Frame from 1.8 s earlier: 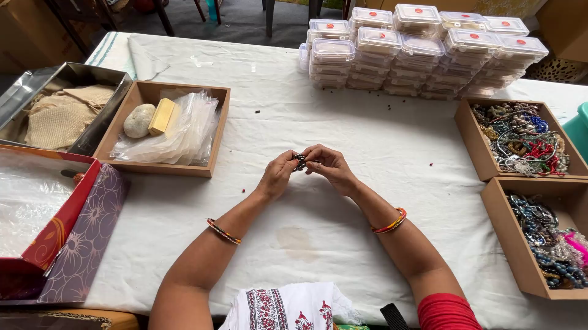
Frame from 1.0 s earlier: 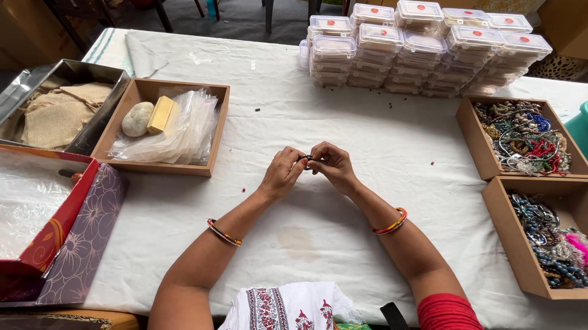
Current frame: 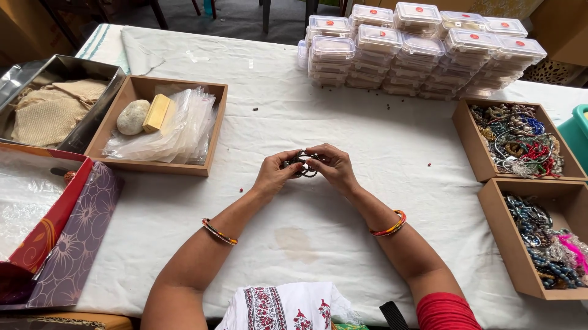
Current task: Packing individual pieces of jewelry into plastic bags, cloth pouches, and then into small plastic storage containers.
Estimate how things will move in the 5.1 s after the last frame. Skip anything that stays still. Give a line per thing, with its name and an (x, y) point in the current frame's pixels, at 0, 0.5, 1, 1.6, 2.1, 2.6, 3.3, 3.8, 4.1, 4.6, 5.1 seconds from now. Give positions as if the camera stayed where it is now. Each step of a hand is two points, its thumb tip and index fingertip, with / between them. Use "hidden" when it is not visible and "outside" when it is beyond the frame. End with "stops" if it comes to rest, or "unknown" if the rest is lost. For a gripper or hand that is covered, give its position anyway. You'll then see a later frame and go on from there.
dark beaded necklace: (302, 166) (302, 166) (307, 163) (306, 159) (320, 159) (316, 158) (311, 157) (323, 165) (312, 142) (323, 155) (318, 142)
left hand: (300, 164)/(303, 153) (297, 159)/(299, 151) (300, 156)/(302, 151) (301, 155)/(303, 145) (316, 151)/(313, 140) (310, 143)/(312, 139) (313, 146)/(311, 141) (313, 143)/(319, 152) (310, 138)/(316, 136) (319, 149)/(323, 154) (314, 144)/(312, 141)
right hand: (309, 161)/(306, 151) (305, 163)/(301, 156) (313, 155)/(313, 153) (308, 155)/(309, 145) (329, 146)/(328, 143) (320, 148)/(324, 145) (311, 159)/(310, 154) (325, 143)/(322, 147) (304, 157)/(301, 157) (332, 137)/(328, 141) (306, 159)/(310, 159)

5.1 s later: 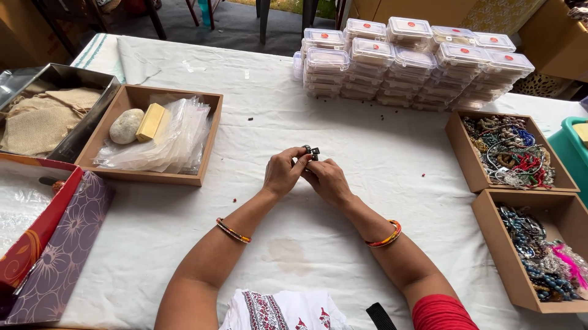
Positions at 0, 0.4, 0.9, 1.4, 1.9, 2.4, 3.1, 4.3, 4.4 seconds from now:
dark beaded necklace: (312, 154) (316, 169) (301, 150) (304, 168) (305, 157) (304, 158) (295, 169) stops
left hand: (309, 156)/(307, 154) (312, 166)/(316, 170) (299, 150)/(301, 150) (304, 157)/(306, 170) (308, 155)/(311, 161) (305, 151)/(311, 158) (285, 153)/(277, 133) (189, 115)/(189, 115) (190, 109)/(189, 113)
right hand: (300, 172)/(305, 171) (319, 152)/(322, 151) (300, 174)/(297, 170) (311, 165)/(307, 162) (308, 163)/(307, 160) (307, 161)/(305, 157) (297, 170)/(294, 165) stops

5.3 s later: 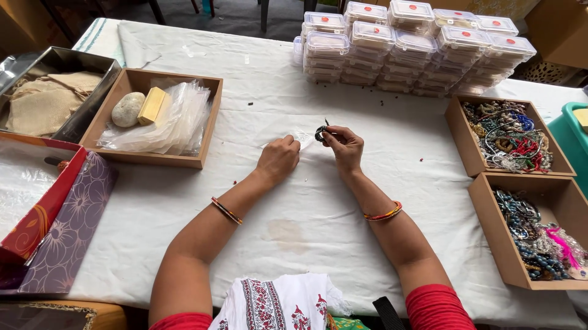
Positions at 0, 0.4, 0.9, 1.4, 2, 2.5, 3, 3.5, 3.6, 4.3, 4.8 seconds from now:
dark beaded necklace: (322, 134) (308, 145) (295, 165) (304, 155) (301, 153) (298, 152) (321, 140) (313, 155) (303, 155) (302, 149) (302, 158)
small clear plastic zip bag: (296, 142) (298, 143) (291, 135) (289, 134) (290, 131) (288, 142) (318, 132) (306, 143) (304, 144) (308, 142) (307, 149)
left hand: (299, 155)/(293, 152) (301, 156)/(294, 153) (288, 145)/(295, 142) (298, 150)/(287, 142) (281, 151)/(294, 144) (294, 155)/(305, 147) (296, 141)/(278, 115) (291, 138)/(305, 135) (296, 143)/(307, 138) (299, 148)/(300, 145) (302, 156)/(305, 150)
right hand: (325, 133)/(327, 128) (312, 148)/(311, 144) (299, 168)/(296, 165) (308, 156)/(306, 149) (305, 154)/(305, 149) (298, 166)/(301, 157) (324, 134)/(320, 131) (319, 138)/(316, 140) (320, 135)/(317, 132) (314, 144)/(317, 142) (314, 144)/(317, 143)

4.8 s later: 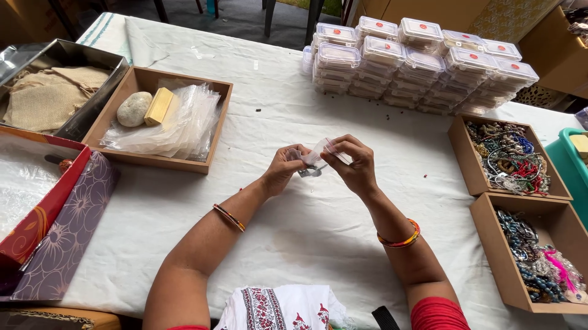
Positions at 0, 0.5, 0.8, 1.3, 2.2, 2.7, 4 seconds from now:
dark beaded necklace: (309, 168) (302, 160) (300, 160) (304, 153) (313, 167) (308, 166) (309, 162)
small clear plastic zip bag: (314, 159) (318, 151) (316, 153) (317, 145) (319, 157) (311, 162) (310, 162)
left hand: (307, 165)/(311, 159) (306, 149)/(309, 147) (302, 152)/(304, 145) (298, 142)/(307, 143) (322, 180)/(310, 143) (313, 172)/(314, 161) (219, 92)/(212, 90)
right hand: (323, 155)/(325, 154) (335, 143)/(344, 132) (332, 153)/(332, 147) (358, 131)/(346, 131) (328, 148)/(334, 136) (321, 157)/(323, 137) (315, 159)/(315, 150)

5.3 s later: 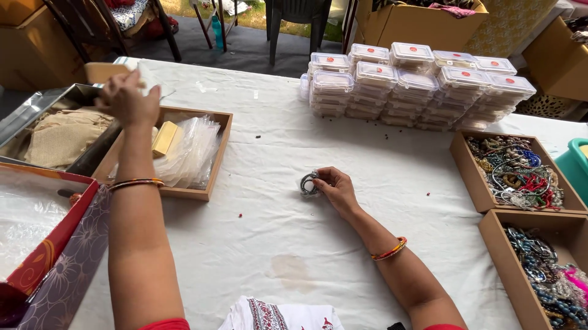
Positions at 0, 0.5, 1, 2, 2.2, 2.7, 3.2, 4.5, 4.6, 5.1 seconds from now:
dark beaded necklace: (310, 185) (321, 170) (308, 180) (312, 192) (317, 190) (313, 190) (310, 191) hidden hidden hidden
small clear plastic zip bag: (311, 184) (322, 170) (308, 179) (312, 192) (317, 190) (313, 190) (310, 191) hidden hidden hidden
beige cloth drawstring pouch: (107, 73) (285, 167) (285, 169) (292, 164) (298, 164) (302, 171) (290, 167) (304, 175) (303, 176) (306, 180)
left hand: (161, 88)/(141, 76) (287, 194)/(283, 183) (290, 182)/(290, 183) (295, 190)/(306, 178) (300, 194)/(311, 181) (298, 180)/(268, 163) (299, 182)/(299, 175) (300, 182)/(303, 176) (297, 182)/(302, 176) (303, 188)/(305, 181)
right hand: (315, 180)/(314, 174) (325, 169)/(333, 161) (312, 184)/(313, 173) (317, 189)/(321, 185) (321, 187)/(326, 185) (315, 190)/(323, 185) (310, 192)/(315, 185) (311, 190)/(313, 182) (310, 191)/(314, 183) (310, 193)/(316, 188)

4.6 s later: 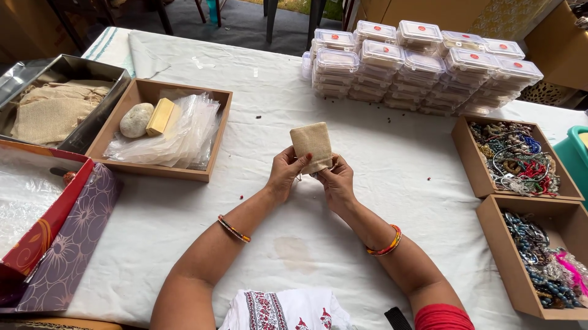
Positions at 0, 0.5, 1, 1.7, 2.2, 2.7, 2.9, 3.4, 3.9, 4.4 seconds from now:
beige cloth drawstring pouch: (312, 148) (315, 152) (322, 158) (311, 169) (309, 170) (313, 160) (312, 161) (310, 166) (312, 164) (310, 170)
left hand: (307, 152)/(311, 148) (313, 159)/(313, 154) (320, 170)/(322, 160) (314, 183)/(293, 138) (293, 173)/(294, 170) (307, 157)/(312, 144) (317, 166)/(314, 139) (309, 172)/(314, 149) (306, 174)/(304, 166) (310, 163)/(300, 173)
right hand: (319, 163)/(322, 155) (318, 165)/(323, 161) (321, 164)/(330, 160) (320, 189)/(325, 156) (317, 168)/(314, 168) (313, 184)/(306, 173) (314, 171)/(314, 168) (311, 175)/(307, 161) (311, 174)/(313, 155) (314, 168)/(315, 158)

